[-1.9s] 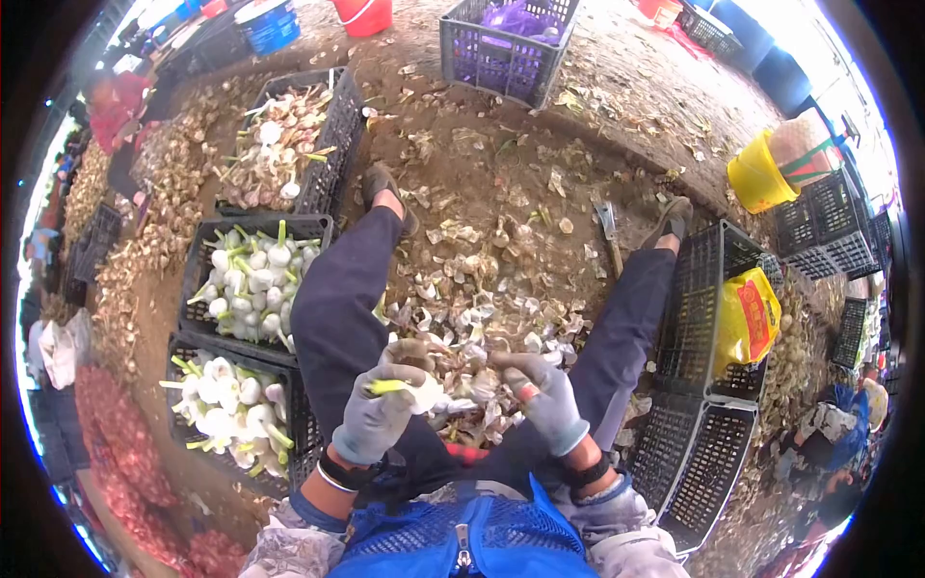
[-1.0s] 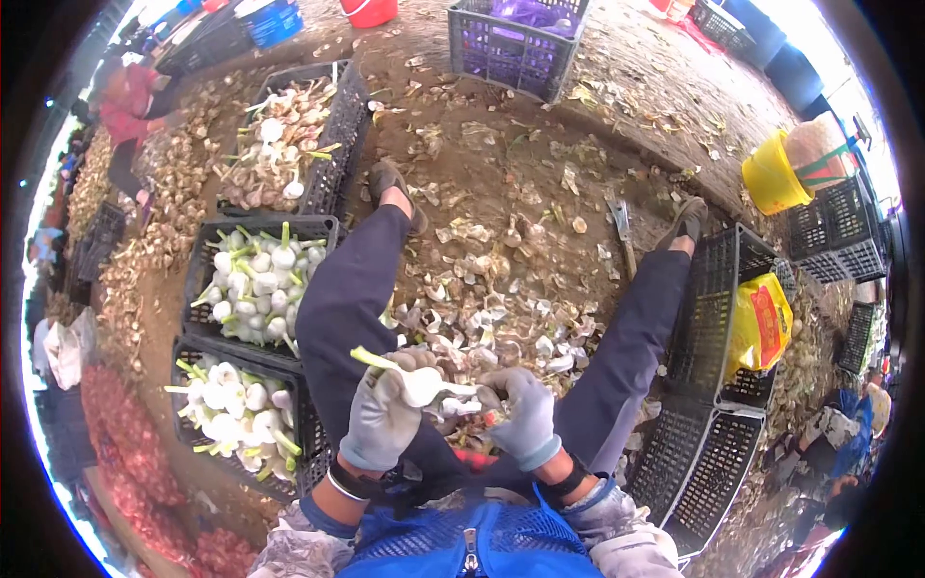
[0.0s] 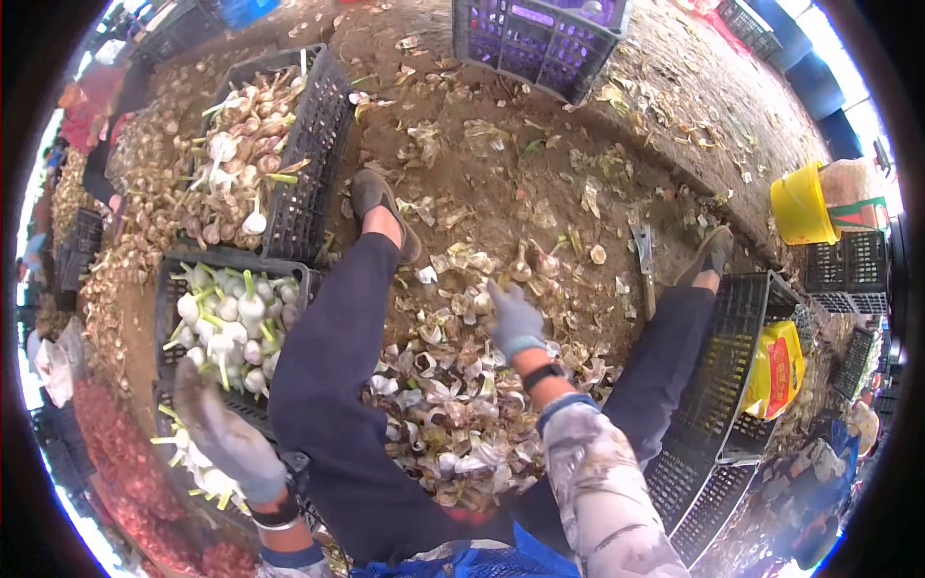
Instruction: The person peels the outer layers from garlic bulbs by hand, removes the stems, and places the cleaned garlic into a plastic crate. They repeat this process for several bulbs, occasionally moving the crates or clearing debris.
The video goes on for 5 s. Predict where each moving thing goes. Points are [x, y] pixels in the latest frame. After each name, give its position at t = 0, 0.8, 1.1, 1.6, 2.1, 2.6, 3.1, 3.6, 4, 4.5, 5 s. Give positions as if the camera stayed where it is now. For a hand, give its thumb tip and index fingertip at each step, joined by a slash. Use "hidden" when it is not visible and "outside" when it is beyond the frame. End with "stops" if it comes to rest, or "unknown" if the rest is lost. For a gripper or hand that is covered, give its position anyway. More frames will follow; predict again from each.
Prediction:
garlic bulb with green stem: hidden [476, 496] [489, 533] [470, 552] [475, 565] [453, 568] [463, 577] [462, 566] [421, 566] hidden hidden
left hand: [208, 399]/[192, 365] [491, 519]/[467, 471] [500, 546]/[491, 516] [432, 541]/[492, 514] [447, 572]/[471, 536] outside/[438, 549] outside outside/[455, 573] [379, 554]/[407, 542] [172, 397]/[165, 375] [492, 465]/[481, 408]
right hand: [499, 317]/[493, 290] [542, 492]/[511, 462] [511, 525]/[502, 525] [500, 548]/[505, 543] [510, 547]/[494, 540] [556, 551]/[518, 538] [505, 557]/[484, 542] [485, 551]/[501, 542] [501, 523]/[503, 507] [554, 313]/[572, 286] [532, 438]/[526, 422]

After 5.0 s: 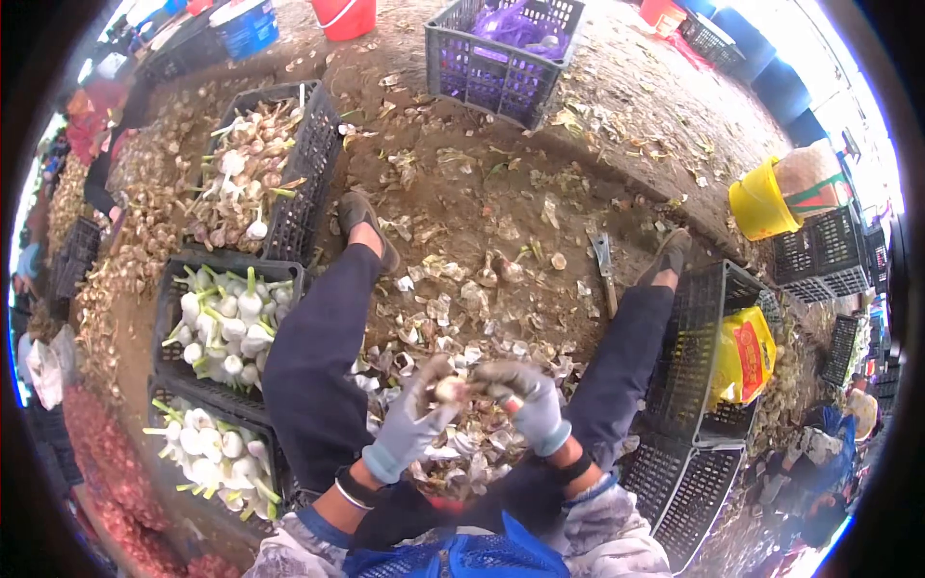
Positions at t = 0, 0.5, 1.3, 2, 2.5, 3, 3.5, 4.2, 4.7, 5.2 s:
garlic bulb with green stem: [451, 390] [442, 472] [448, 514] [432, 493] [438, 520] [415, 483] [453, 490] [427, 507] [420, 509] [349, 459]
left hand: [452, 406]/[444, 365] [465, 486]/[440, 447] [443, 532]/[459, 485] [425, 495]/[427, 455] [402, 483]/[438, 470] [404, 480]/[429, 469] [443, 524]/[430, 477] [422, 517]/[413, 492] [424, 516]/[413, 506] [314, 443]/[333, 428]
right hand: [489, 390]/[482, 374] [470, 480]/[458, 459] [478, 493]/[481, 481] [485, 520]/[459, 504] [469, 499]/[450, 478] [503, 447]/[545, 407] [456, 508]/[468, 468] [445, 512]/[443, 491] [438, 518]/[443, 506] [466, 498]/[462, 481]

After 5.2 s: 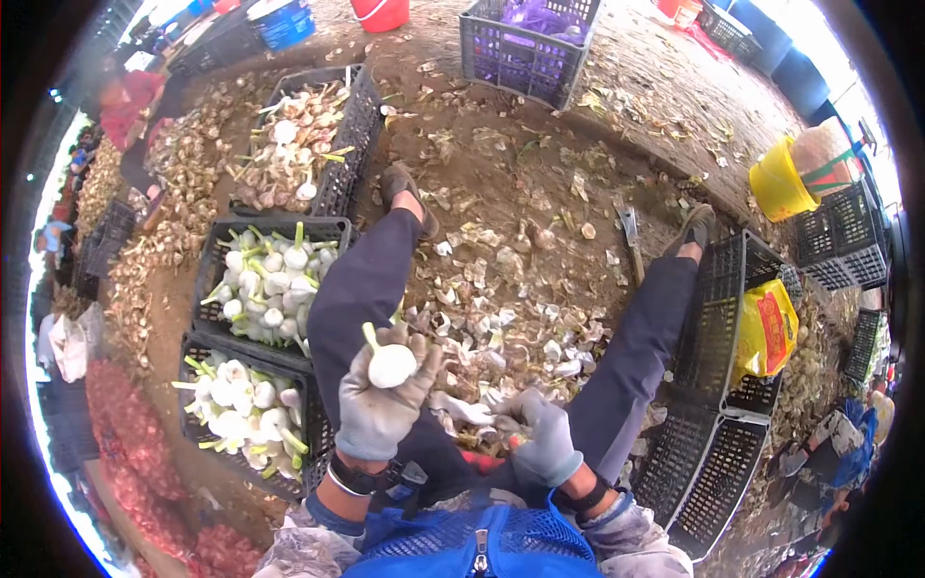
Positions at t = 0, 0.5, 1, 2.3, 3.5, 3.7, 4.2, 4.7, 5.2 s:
garlic bulb with green stem: [520, 243] [499, 263] [474, 287] [468, 409] [430, 408] [446, 421] [449, 420] [407, 370] [274, 250]
left hand: [359, 347]/[380, 330] [270, 241]/[258, 230] [468, 302]/[456, 277] [488, 429]/[471, 374] [419, 411]/[428, 379] [443, 430]/[442, 399] [455, 425]/[452, 405] [379, 353]/[396, 339] [254, 264]/[254, 255]
right hand: [501, 427]/[497, 407] [525, 252]/[515, 236] [479, 325]/[469, 295] [492, 412]/[486, 397] [563, 401]/[514, 386] [490, 421]/[496, 388] [473, 418]/[479, 404] [481, 429]/[480, 421] [543, 292]/[540, 279]

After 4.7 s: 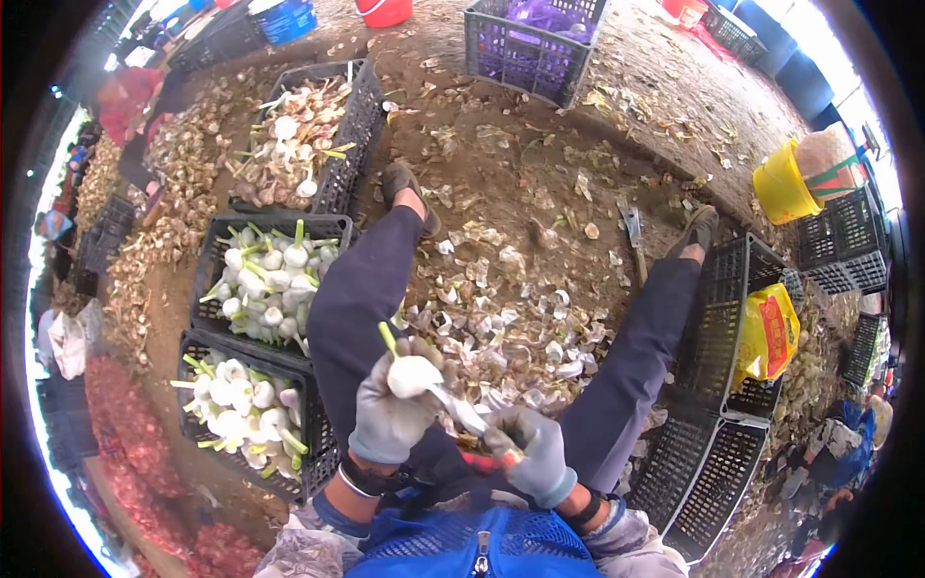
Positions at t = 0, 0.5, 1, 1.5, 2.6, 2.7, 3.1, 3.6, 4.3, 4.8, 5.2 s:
garlic bulb with green stem: [410, 376] [266, 262] [346, 242] [244, 256] hidden hidden hidden hidden hidden hidden hidden
purplish garlic bulb with stem: [546, 237] [546, 237] [546, 237] [546, 237] [478, 380] [473, 383] [467, 391] [468, 382] [432, 400] [455, 414] [401, 366]
left hand: [382, 358]/[399, 345] [253, 265]/[253, 255] [326, 228]/[336, 228] [229, 252]/[231, 240] [481, 404]/[479, 349] [478, 416]/[469, 355] [427, 378]/[490, 384] [431, 391]/[458, 377] [395, 432]/[407, 410] [455, 453]/[449, 438] [344, 375]/[360, 361]
right hand: [484, 435]/[483, 427] [547, 294]/[544, 280] [406, 235]/[397, 204] [506, 238]/[500, 211] [494, 378]/[480, 369] [487, 388]/[479, 376] [490, 409]/[492, 392] [481, 412]/[484, 392] [541, 405]/[523, 394] [467, 434]/[470, 411] [465, 468]/[460, 456]

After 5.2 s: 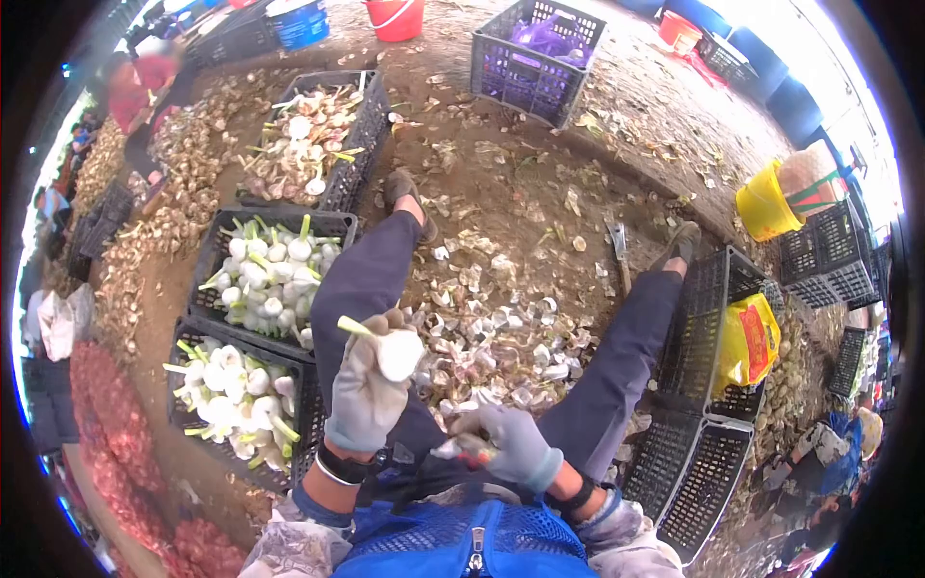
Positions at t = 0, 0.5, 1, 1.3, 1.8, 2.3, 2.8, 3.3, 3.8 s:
purplish garlic bulb with stem: [399, 354] [432, 386] [429, 392] [428, 399] [329, 328] [403, 335] [412, 344] hidden hidden
left hand: [357, 339]/[374, 326] [420, 364]/[435, 348] [436, 381]/[442, 372] [411, 374]/[428, 385] [310, 296]/[321, 297] [385, 307]/[406, 303] [398, 321]/[414, 320] [243, 236]/[237, 230] [320, 275]/[321, 259]
right hand: [463, 439]/[458, 428] [457, 382]/[454, 361] [444, 407]/[451, 378] [457, 389]/[463, 379] [475, 393]/[477, 381] [422, 327]/[423, 306] [425, 338]/[432, 317] [535, 325]/[534, 311] [609, 275]/[625, 273]

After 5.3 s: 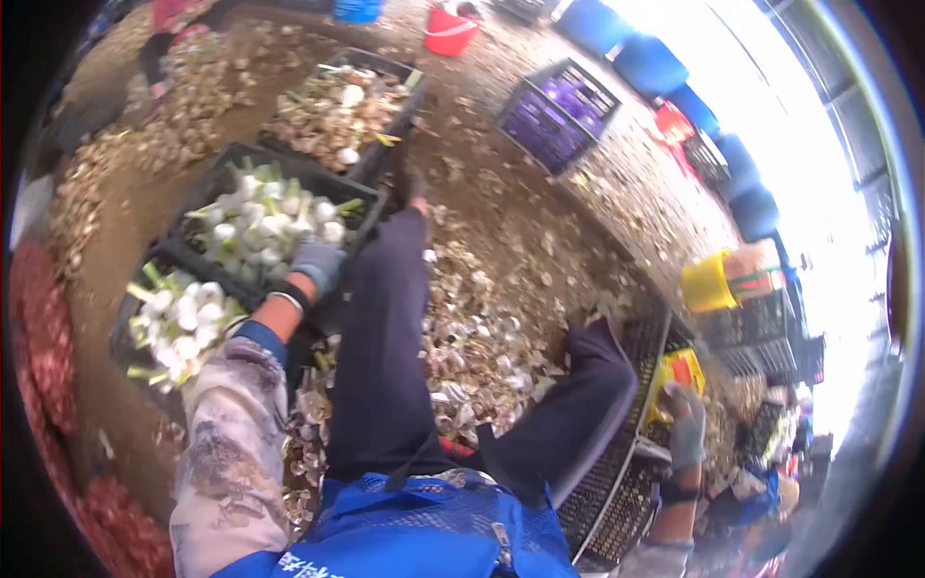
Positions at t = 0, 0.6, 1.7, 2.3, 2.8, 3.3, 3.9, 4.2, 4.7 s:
garlic bulb with thick green stem: hidden hidden hidden hidden hidden [435, 264] [478, 181] [447, 174] [577, 99]
left hand: [338, 272]/[336, 266] [343, 286]/[329, 278] [309, 258]/[295, 229] [222, 347]/[211, 324] [238, 342]/[221, 313] [432, 269]/[418, 277] [505, 187]/[455, 154] [487, 192]/[432, 161] [563, 57]/[558, 121]
right hand: [681, 393]/[668, 389] [476, 194]/[461, 193] [329, 126]/[315, 161] [428, 154]/[419, 171] [409, 322]/[401, 318] [431, 275]/[438, 259] [489, 176]/[471, 193] [481, 159]/[456, 181] [612, 116]/[588, 133]

